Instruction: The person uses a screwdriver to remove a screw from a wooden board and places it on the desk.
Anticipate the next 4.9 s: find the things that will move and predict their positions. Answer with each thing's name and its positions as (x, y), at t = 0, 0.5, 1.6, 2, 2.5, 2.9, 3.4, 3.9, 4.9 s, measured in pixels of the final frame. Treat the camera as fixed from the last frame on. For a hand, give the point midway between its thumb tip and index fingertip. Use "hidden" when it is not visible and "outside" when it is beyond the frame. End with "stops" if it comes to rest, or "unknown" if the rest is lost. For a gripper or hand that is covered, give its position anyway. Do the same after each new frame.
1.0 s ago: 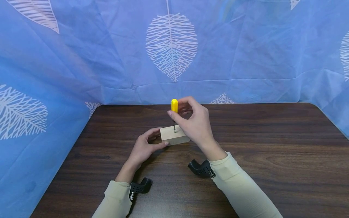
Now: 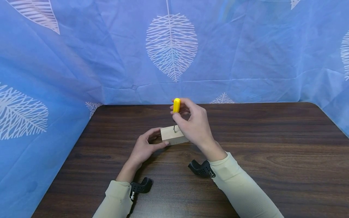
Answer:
yellow-handled screwdriver: (176, 111) (191, 112) (247, 148) (246, 149) (245, 150) (242, 150) stops
right hand: (177, 107) (193, 107) (246, 138) (245, 138) (245, 138) (246, 128) (191, 129) (177, 130) (180, 130)

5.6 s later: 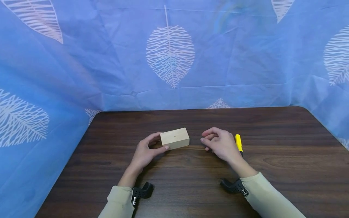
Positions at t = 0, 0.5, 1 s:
small metal screw: (202, 138) (213, 150) (212, 152)
right hand: (206, 138) (218, 151) (217, 153)

